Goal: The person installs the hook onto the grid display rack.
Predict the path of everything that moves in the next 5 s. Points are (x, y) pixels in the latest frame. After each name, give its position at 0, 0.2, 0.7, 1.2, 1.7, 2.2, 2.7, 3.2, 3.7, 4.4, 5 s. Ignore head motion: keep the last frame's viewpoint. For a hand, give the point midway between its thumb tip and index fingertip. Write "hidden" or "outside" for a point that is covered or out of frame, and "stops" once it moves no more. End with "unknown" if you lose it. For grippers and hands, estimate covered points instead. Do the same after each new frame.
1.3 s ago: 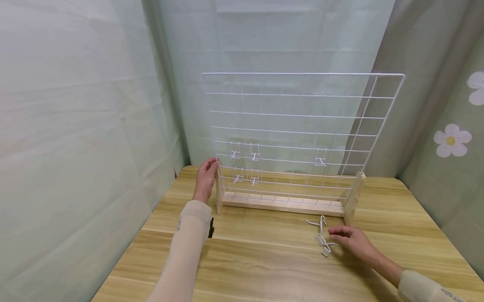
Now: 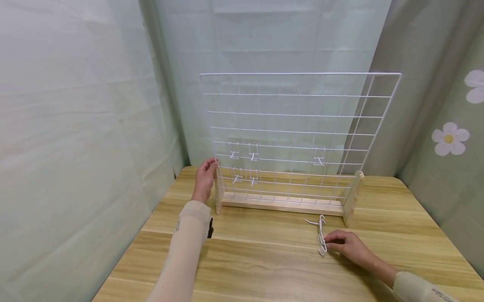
white metal display hook: (322, 245) (323, 245) (322, 245) (322, 243) (323, 240) (324, 237) (324, 229) (325, 222) (327, 214) (332, 203) (333, 193)
right hand: (317, 245) (317, 246) (317, 247) (317, 245) (317, 242) (319, 239) (319, 233) (319, 226) (322, 219) (325, 207) (327, 197)

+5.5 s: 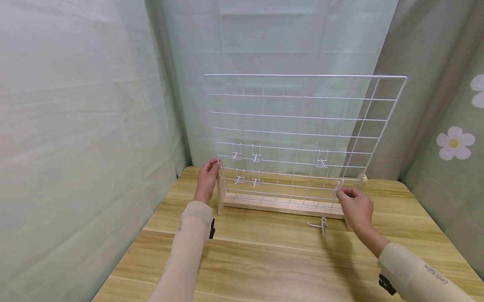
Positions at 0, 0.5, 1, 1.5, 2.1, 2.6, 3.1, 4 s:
white metal display hook: (337, 189) (339, 179) (343, 170) (346, 160) (347, 156) (347, 156) (345, 157) (344, 162)
right hand: (333, 192) (333, 184) (337, 175) (341, 164) (342, 160) (341, 159) (338, 160) (336, 167)

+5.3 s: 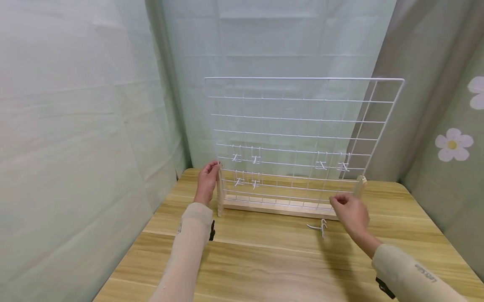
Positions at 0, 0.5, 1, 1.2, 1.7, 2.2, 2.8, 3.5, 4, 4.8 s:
right hand: (325, 199) (322, 214) (317, 227) (313, 230) (316, 231) (324, 231) (322, 228) (316, 233) stops

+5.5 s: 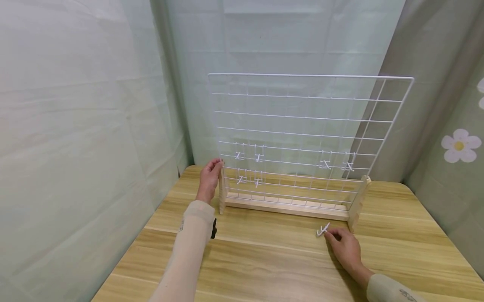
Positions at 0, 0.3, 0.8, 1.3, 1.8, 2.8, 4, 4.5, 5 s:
white metal display hook: (323, 231) (324, 229) (327, 225) (329, 219) (332, 212) (337, 197) (339, 183) stops
right hand: (320, 234) (321, 233) (322, 230) (324, 223) (327, 217) (330, 203) (334, 190) stops

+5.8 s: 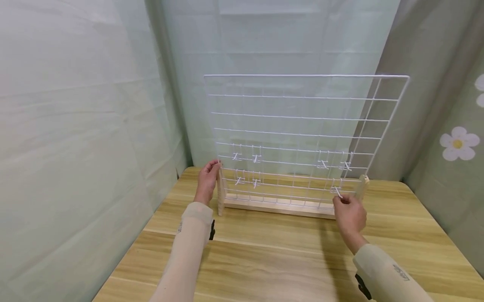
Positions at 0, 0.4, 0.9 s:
right hand: (331, 198) (340, 205) unknown

